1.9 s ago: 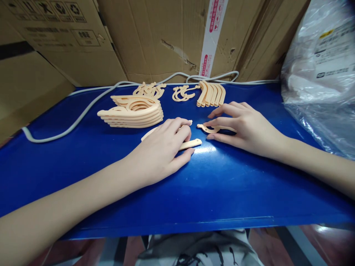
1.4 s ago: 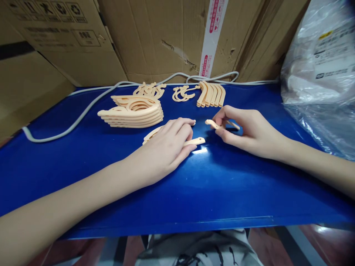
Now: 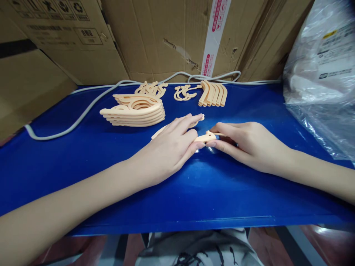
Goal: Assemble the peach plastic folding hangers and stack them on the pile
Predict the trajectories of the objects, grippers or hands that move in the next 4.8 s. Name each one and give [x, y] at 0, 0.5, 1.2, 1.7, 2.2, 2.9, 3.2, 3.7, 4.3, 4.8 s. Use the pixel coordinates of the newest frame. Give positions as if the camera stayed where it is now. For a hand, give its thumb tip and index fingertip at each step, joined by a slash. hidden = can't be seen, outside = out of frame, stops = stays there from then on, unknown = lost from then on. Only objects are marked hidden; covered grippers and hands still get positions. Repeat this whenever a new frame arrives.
peach plastic folding hanger: [199, 138] [197, 136] [198, 138] [198, 139] [199, 139] [200, 142] [201, 143] [194, 159] [195, 152] [192, 160]
peach plastic hanger hook: [217, 134] [220, 133] [218, 136] [218, 136] [217, 138] [221, 145] [222, 145] [229, 147] [225, 125] [206, 151]
left hand: [202, 144]/[200, 144] [200, 141]/[194, 144] [200, 143]/[197, 141] [198, 144]/[197, 141] [199, 144]/[197, 141] [201, 147]/[196, 147] [202, 148]/[196, 148] [194, 143]/[199, 137] [193, 138]/[200, 125] [193, 138]/[199, 128]
right hand: [209, 142]/[211, 142] [209, 139]/[216, 146] [213, 141]/[211, 138] [211, 141]/[208, 143] [213, 141]/[213, 139] [214, 145]/[209, 141] [213, 146]/[210, 143] [224, 153]/[232, 156] [218, 154]/[223, 132] [214, 174]/[211, 156]

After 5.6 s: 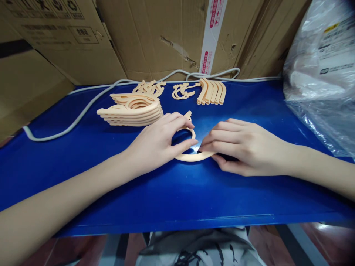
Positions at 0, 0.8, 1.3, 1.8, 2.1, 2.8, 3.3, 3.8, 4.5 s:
peach plastic folding hanger: [189, 155] [197, 142] [198, 142] [207, 142] [208, 143] [197, 133] [196, 133] [196, 137] [128, 91]
left hand: [194, 140]/[195, 132] [180, 134]/[198, 130] [181, 135]/[202, 123] [187, 145]/[207, 123] [196, 155]/[204, 122] [199, 151]/[193, 115] [201, 156]/[194, 110] [193, 151]/[200, 109] [123, 92]/[127, 66]
right hand: [214, 155]/[203, 154] [213, 135]/[208, 134] [212, 136]/[207, 132] [214, 125]/[211, 124] [217, 126]/[205, 126] [217, 128]/[218, 138] [214, 130]/[213, 138] [214, 127]/[215, 141] [204, 128]/[194, 116]

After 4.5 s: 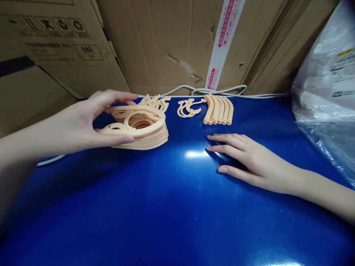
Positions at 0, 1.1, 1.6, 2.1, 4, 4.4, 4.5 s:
left hand: [132, 133]/[136, 98] [135, 136]/[140, 103] [136, 138]/[140, 104] [118, 116]/[117, 100] [121, 116]/[119, 103] [151, 121]/[155, 107] [175, 146]/[181, 131]

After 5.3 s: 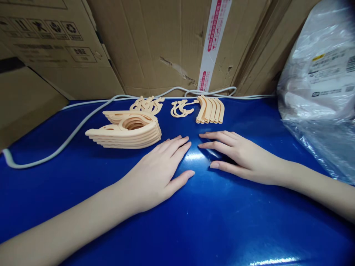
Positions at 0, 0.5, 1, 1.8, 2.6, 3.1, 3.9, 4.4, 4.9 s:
pair of curved peach hanger arms: [219, 109] [219, 109] [232, 111] [200, 172] [204, 173] stops
peach plastic hanger hook: hidden hidden hidden hidden [178, 108] [177, 109] [191, 117] [211, 142] [213, 146]
right hand: [211, 165]/[199, 148] [222, 131]/[217, 113] [237, 122]/[237, 124] [214, 179]/[209, 175] [210, 148]/[205, 145] [176, 116]/[179, 111] [197, 131]/[200, 134] [223, 155]/[223, 158] [226, 159]/[228, 161]

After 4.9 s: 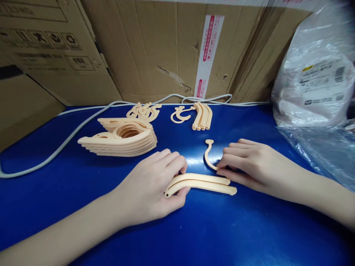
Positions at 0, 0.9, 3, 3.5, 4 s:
peach hanger centre connector: hidden [131, 111] [132, 112] [130, 112] [125, 105]
left hand: [183, 184]/[181, 181] [139, 78]/[124, 90] [145, 111]/[125, 112] [143, 116]/[124, 114] [144, 92]/[125, 100]
right hand: [219, 170]/[221, 173] [217, 170]/[221, 171] [216, 169]/[215, 170] [217, 171]/[216, 172] [221, 176]/[222, 177]

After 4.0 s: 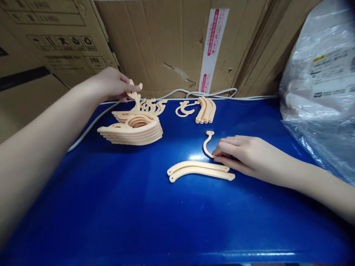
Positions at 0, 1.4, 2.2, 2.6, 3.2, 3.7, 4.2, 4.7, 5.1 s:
peach plastic hanger hook: [205, 145] [205, 145] [210, 137] [211, 138] [209, 151] stops
peach hanger centre connector: [135, 98] [198, 148] [187, 152] [190, 153] [192, 153] [192, 153] [189, 144] [188, 142] [188, 141]
left hand: [151, 86]/[135, 94] [197, 150]/[191, 145] [179, 158]/[177, 158] [181, 159]/[182, 158] [184, 167]/[186, 163] [190, 187]/[189, 161] [192, 187]/[184, 148] [193, 183]/[183, 146] [192, 179]/[184, 144]
right hand: [216, 158]/[217, 160] [225, 162]/[230, 163] [208, 158]/[204, 161] [209, 160]/[202, 157] [211, 161]/[202, 157] [211, 161]/[200, 155] [208, 159]/[197, 147] [207, 158]/[196, 145] [208, 157]/[195, 143]

